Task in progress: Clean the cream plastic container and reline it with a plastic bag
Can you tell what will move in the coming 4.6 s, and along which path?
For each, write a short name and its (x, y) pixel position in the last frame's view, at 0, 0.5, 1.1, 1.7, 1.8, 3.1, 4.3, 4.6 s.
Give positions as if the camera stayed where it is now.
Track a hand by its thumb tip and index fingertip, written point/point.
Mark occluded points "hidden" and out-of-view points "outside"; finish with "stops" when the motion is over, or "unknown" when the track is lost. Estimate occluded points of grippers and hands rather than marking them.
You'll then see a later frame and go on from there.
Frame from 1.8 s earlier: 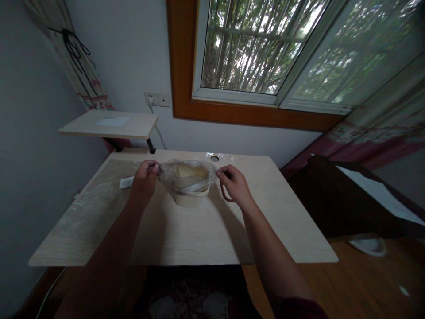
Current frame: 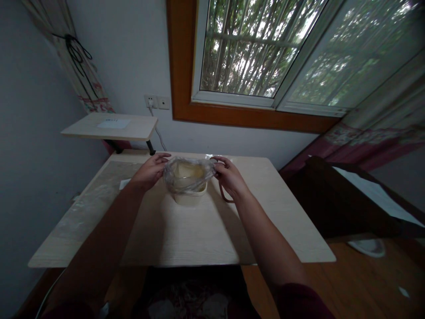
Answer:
clear plastic bag with white waste: (189, 175) (189, 173) (188, 174) (191, 168) (191, 166) (192, 166) (181, 166) (179, 164)
left hand: (172, 164)/(170, 157) (161, 162)/(164, 159) (163, 176)/(158, 166) (157, 164)/(156, 156) (156, 162)/(154, 158) (191, 165)/(187, 148) (169, 155)/(162, 153) (163, 153)/(156, 152)
right hand: (214, 164)/(215, 158) (220, 164)/(219, 162) (215, 177)/(220, 167) (228, 165)/(233, 161) (231, 162)/(235, 159) (196, 160)/(195, 160) (196, 196)/(201, 164) (199, 189)/(199, 185)

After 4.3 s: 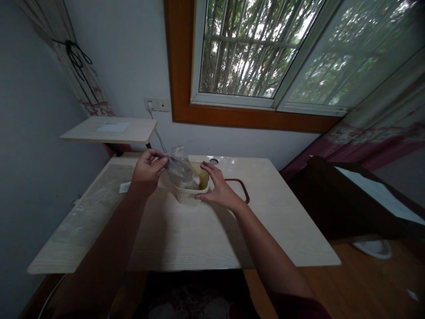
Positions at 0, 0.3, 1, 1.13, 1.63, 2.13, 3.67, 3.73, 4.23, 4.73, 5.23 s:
clear plastic bag with white waste: (181, 169) (178, 167) (166, 159) (164, 159) (159, 156) (149, 157) hidden (138, 184) (161, 192) (179, 201) (177, 201)
cream plastic container: (192, 184) (192, 183) (193, 183) (193, 183) (193, 183) (193, 184) (206, 181) (209, 181) (219, 177) stops
left hand: (168, 159)/(161, 157) (162, 157)/(155, 155) (136, 145)/(131, 145) (131, 145)/(126, 144) (121, 144)/(115, 145) (107, 139)/(109, 141) unknown
right hand: (196, 199)/(200, 166) (199, 192)/(198, 188) (201, 191)/(199, 188) (201, 192)/(199, 188) (202, 191)/(202, 187) (202, 191)/(203, 187) (218, 187)/(216, 185) (221, 187)/(219, 185) (226, 189)/(225, 180) (195, 204)/(193, 185) (201, 204)/(198, 201)

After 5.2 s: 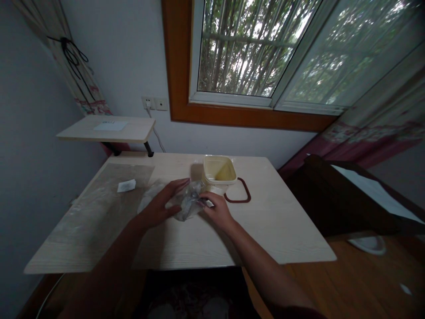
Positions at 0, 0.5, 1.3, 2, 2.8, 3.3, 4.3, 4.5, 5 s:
clear plastic bag with white waste: (175, 199) (176, 201) (175, 200) (175, 201) (170, 202) (169, 206) (169, 200) (167, 197) (166, 197)
left hand: (182, 209)/(189, 183) (175, 211)/(185, 195) (162, 209)/(179, 195) (168, 213)/(180, 200) (161, 213)/(174, 208) (164, 215)/(175, 210) (168, 212)/(178, 199) (165, 210)/(174, 197) (165, 207)/(181, 188)
right hand: (199, 203)/(196, 199) (205, 209)/(202, 197) (212, 211)/(206, 210) (217, 207)/(208, 204) (205, 203)/(204, 188) (196, 208)/(190, 198) (177, 229)/(180, 197) (185, 216)/(184, 201) (195, 215)/(192, 211)

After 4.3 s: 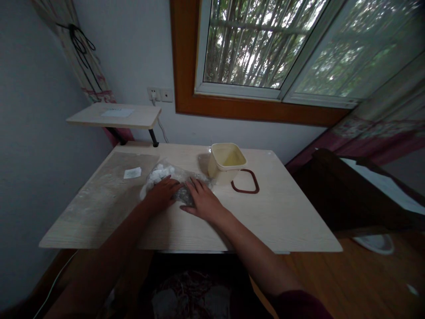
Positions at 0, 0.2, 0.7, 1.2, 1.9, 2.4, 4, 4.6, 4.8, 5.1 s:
clear plastic bag with white waste: (175, 186) (172, 183) (171, 183) (178, 185) (182, 187) (180, 185) (172, 183) (186, 196) stops
left hand: (173, 198)/(183, 186) (170, 197)/(179, 184) (170, 193)/(186, 174) (180, 180)/(180, 182) (184, 184)/(183, 186) (177, 180)/(176, 184) (190, 170)/(186, 187) (175, 159)/(170, 177) (164, 159)/(163, 176) (160, 162)/(159, 176)
right hand: (182, 212)/(185, 182) (190, 202)/(189, 188) (199, 201)/(196, 198) (207, 200)/(203, 195) (183, 196)/(187, 186) (194, 197)/(197, 196) (195, 200)/(198, 181) (195, 199)/(192, 199) (196, 198)/(195, 198) (197, 199)/(197, 199)

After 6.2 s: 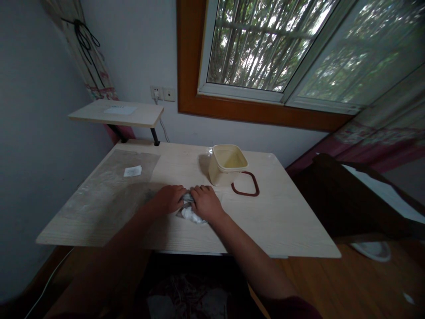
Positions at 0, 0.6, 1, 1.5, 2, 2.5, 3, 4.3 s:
clear plastic bag with white waste: (188, 206) (187, 201) (187, 199) (190, 199) (193, 197) (206, 198) (200, 196) (202, 193)
left hand: (183, 201)/(184, 198) (173, 191)/(174, 191) (179, 196)/(190, 187) (185, 189)/(186, 191) (178, 189)/(177, 191) (178, 190)/(175, 192) (162, 178)/(159, 179) (173, 162)/(173, 165)
right hand: (192, 202)/(191, 193) (189, 208)/(192, 190) (191, 201)/(192, 190) (192, 200)/(194, 192) (198, 201)/(194, 193) (186, 199)/(188, 197) (186, 197)/(191, 201) (188, 194)/(191, 198)

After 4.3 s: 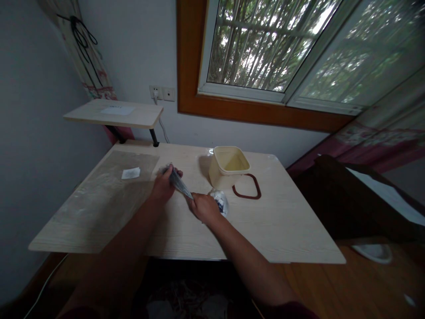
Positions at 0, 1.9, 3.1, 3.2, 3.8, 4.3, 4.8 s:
clear plastic bag with white waste: (203, 197) (187, 186) (164, 188) (163, 189) (164, 190) (162, 189) (160, 189)
right hand: (188, 198)/(191, 201) (192, 171)/(188, 186) (208, 178)/(209, 196) (209, 178)/(208, 196) (208, 180)/(211, 194) (212, 180)/(209, 196) (207, 182)/(205, 190)

